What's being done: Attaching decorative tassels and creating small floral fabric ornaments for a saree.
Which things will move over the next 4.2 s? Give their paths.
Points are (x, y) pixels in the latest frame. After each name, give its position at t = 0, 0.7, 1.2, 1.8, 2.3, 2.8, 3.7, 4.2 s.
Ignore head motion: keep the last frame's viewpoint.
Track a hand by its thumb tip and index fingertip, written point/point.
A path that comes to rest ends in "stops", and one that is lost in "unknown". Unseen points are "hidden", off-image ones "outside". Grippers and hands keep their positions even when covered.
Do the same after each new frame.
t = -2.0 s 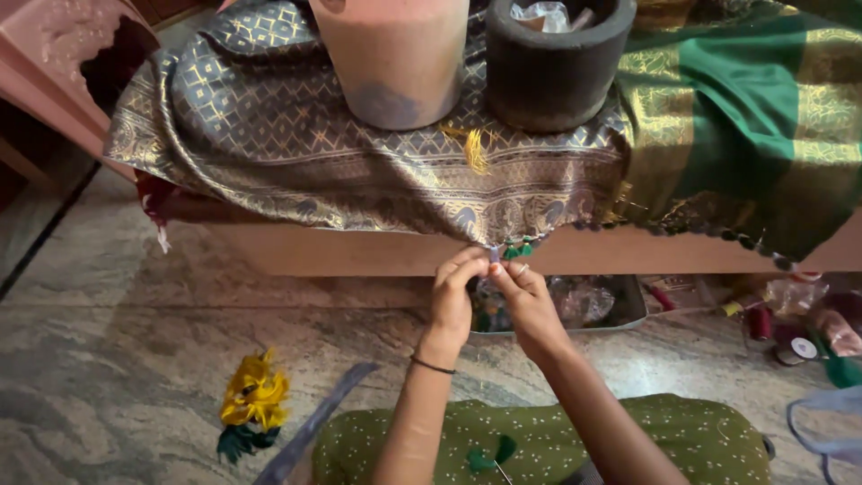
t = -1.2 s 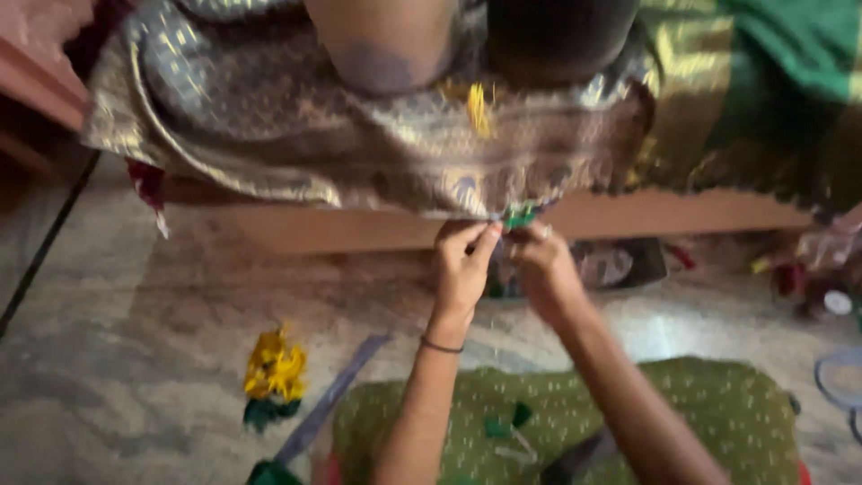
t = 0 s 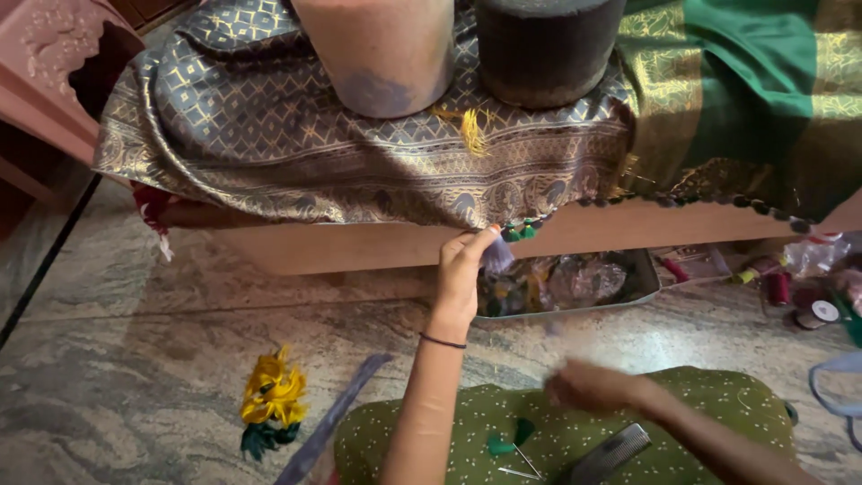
lavender thread tassel: (497, 256) (486, 255) (476, 254) (483, 255) (490, 258) hidden hidden hidden
dark grey comb: (607, 454) (553, 336) (529, 283) (564, 275) hidden hidden hidden hidden
left hand: (492, 231)/(500, 244) (483, 230)/(489, 239) (473, 228)/(484, 236) (486, 231)/(492, 243) (487, 241)/(495, 247) (488, 255)/(497, 255) (486, 238)/(497, 244) (487, 243)/(495, 246)
right hand: (552, 398)/(554, 402) (550, 276)/(527, 252) (547, 300)/(538, 281) (529, 258)/(505, 249) (544, 448)/(519, 430) (483, 229)/(487, 255) (492, 253)/(477, 254) (490, 256)/(474, 258)

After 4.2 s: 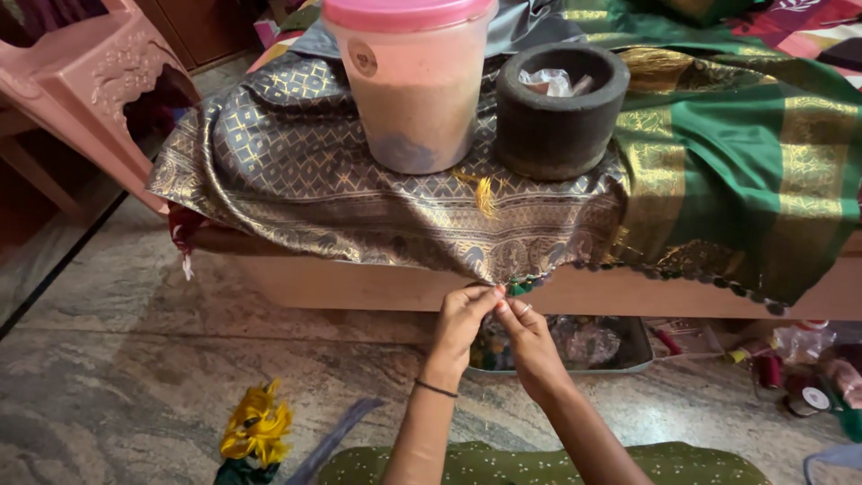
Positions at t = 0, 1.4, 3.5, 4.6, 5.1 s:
thin gold thread: hidden (497, 172) hidden outside hidden
left hand: (498, 292)/(505, 296) (508, 290)/(506, 286) (512, 279)/(511, 277) (506, 285)/(504, 284) (504, 287)/(502, 286)
right hand: (500, 305)/(484, 305) (533, 166)/(525, 151) outside outside unknown

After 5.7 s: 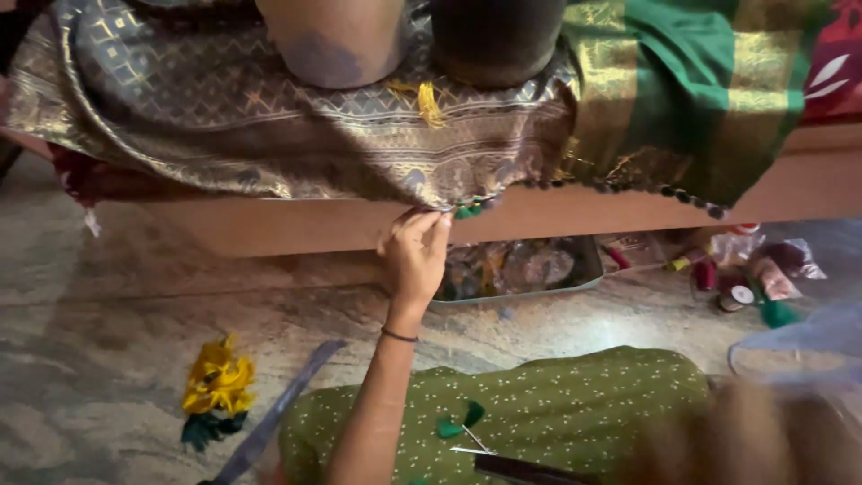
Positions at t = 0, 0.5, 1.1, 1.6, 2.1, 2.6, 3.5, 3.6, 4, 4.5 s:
lavender thread tassel: hidden hidden (434, 243) (431, 238) (427, 232) (424, 226) (421, 228) (419, 228) (426, 223) (419, 233)
left hand: (447, 214)/(445, 211) (439, 219)/(451, 220) (434, 217)/(447, 219) (435, 225)/(433, 228) (431, 228)/(427, 227) (423, 228)/(424, 224) (424, 221)/(419, 216) (423, 223)/(418, 216) (428, 226)/(434, 226) (425, 221)/(420, 217)
right hand: (622, 325)/(609, 336) (451, 217)/(451, 213) (445, 209)/(445, 208) (399, 193)/(395, 195) (383, 211)/(390, 208) (420, 204)/(412, 205) (404, 204)/(404, 198) (414, 201)/(401, 194) (450, 232)/(442, 220) (402, 205)/(405, 201)

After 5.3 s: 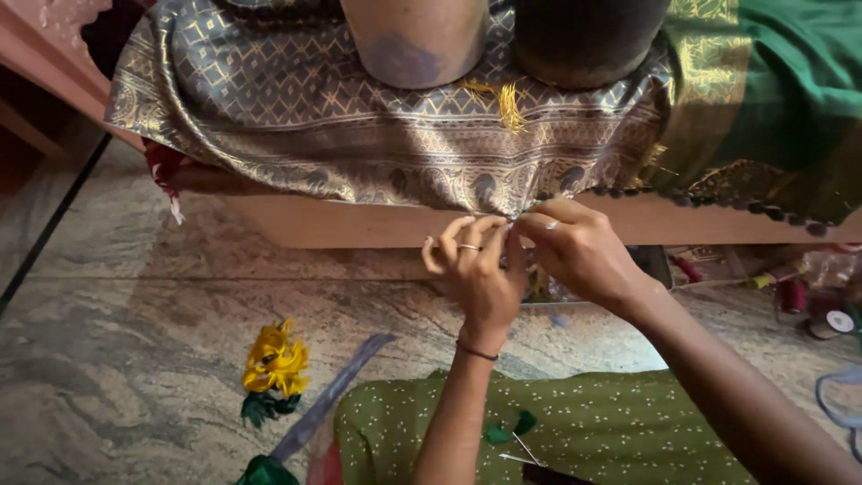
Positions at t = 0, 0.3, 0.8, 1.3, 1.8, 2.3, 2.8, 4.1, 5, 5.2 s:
lavender thread tassel: (510, 236) (511, 233) (513, 228) (512, 226) (516, 229) (514, 231) (519, 234) hidden (535, 247) (531, 248)
left hand: (517, 230)/(509, 228) (514, 229)/(510, 236) (517, 234)/(509, 237) (533, 249)/(526, 229) (505, 230)/(505, 224) (524, 253)/(531, 224) (510, 234)/(513, 233) (510, 228)/(512, 232) (529, 233)/(527, 227) (521, 227)/(521, 224)
right hand: (535, 235)/(519, 221) (539, 228)/(529, 219) (531, 229)/(522, 231) (524, 222)/(519, 226) (531, 225)/(525, 226) (530, 227)/(525, 227) (528, 246)/(531, 244) (534, 239)/(531, 230) (543, 230)/(545, 227) (541, 229)/(545, 216)

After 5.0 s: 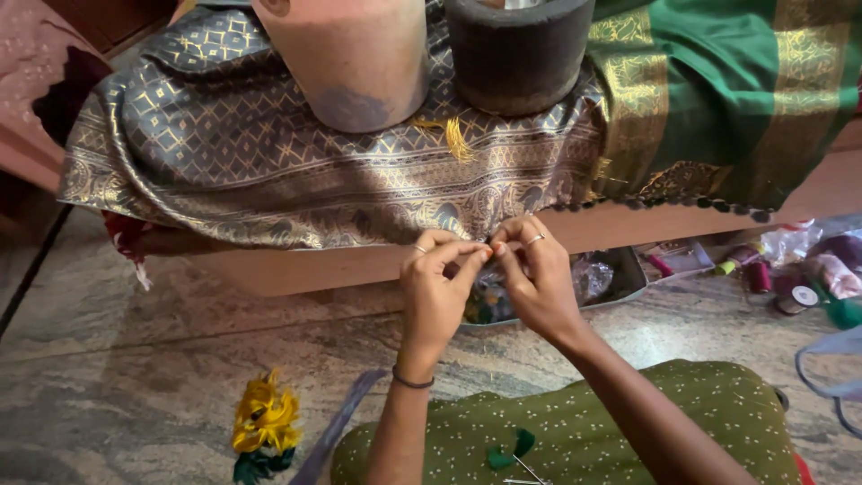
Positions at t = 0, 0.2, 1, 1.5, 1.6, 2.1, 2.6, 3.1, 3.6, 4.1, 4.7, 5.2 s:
lavender thread tassel: (490, 263) (486, 265) (485, 261) (491, 255) (503, 258) (494, 257) (484, 249) (487, 244) (489, 239) hidden hidden hidden
large black-handled scissors: hidden hidden hidden hidden hidden hidden outside outside outside (625, 348) (596, 332) (587, 328)
left hand: (482, 250)/(481, 244) (474, 245)/(475, 242) (470, 245)/(468, 242) (468, 237)/(490, 242) (464, 232)/(485, 247) (476, 228)/(477, 254) (453, 235)/(466, 220) (499, 226)/(476, 246) (459, 242)/(463, 246) (441, 245)/(451, 248) (450, 254)/(456, 258) (447, 250)/(451, 254)
right hand: (496, 245)/(497, 242) (493, 245)/(494, 233) (489, 249)/(488, 247) (511, 224)/(506, 226) (510, 224)/(507, 223) (500, 225)/(498, 225) (504, 253)/(504, 247) outside outside (649, 401)/(675, 396) (615, 353)/(640, 367) (617, 359)/(638, 371)

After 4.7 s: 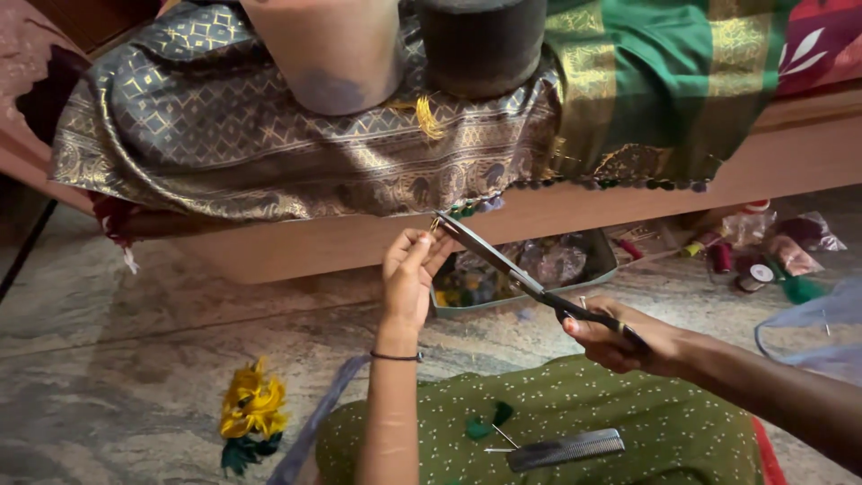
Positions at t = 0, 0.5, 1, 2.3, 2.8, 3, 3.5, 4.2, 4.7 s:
lavender thread tassel: hidden hidden (456, 239) (460, 226) (461, 219) (460, 216) (460, 216) (460, 216) (422, 220)
large black-handled scissors: (545, 296) (541, 295) (596, 279) (557, 222) (573, 229) (609, 276) outside hidden hidden
left hand: (423, 236)/(428, 240) (420, 234)/(424, 237) (447, 219)/(458, 228) (462, 236)/(477, 236) (461, 231)/(467, 238) (455, 240)/(466, 246) (461, 275)/(461, 273) (436, 238)/(428, 229) (432, 219)/(437, 220)
right hand: (569, 319)/(593, 333) (573, 327)/(593, 339) (622, 314)/(640, 321) (595, 262)/(618, 244) (610, 264)/(616, 249) (624, 316)/(642, 309) outside (589, 427)/(565, 411) (470, 206)/(466, 205)

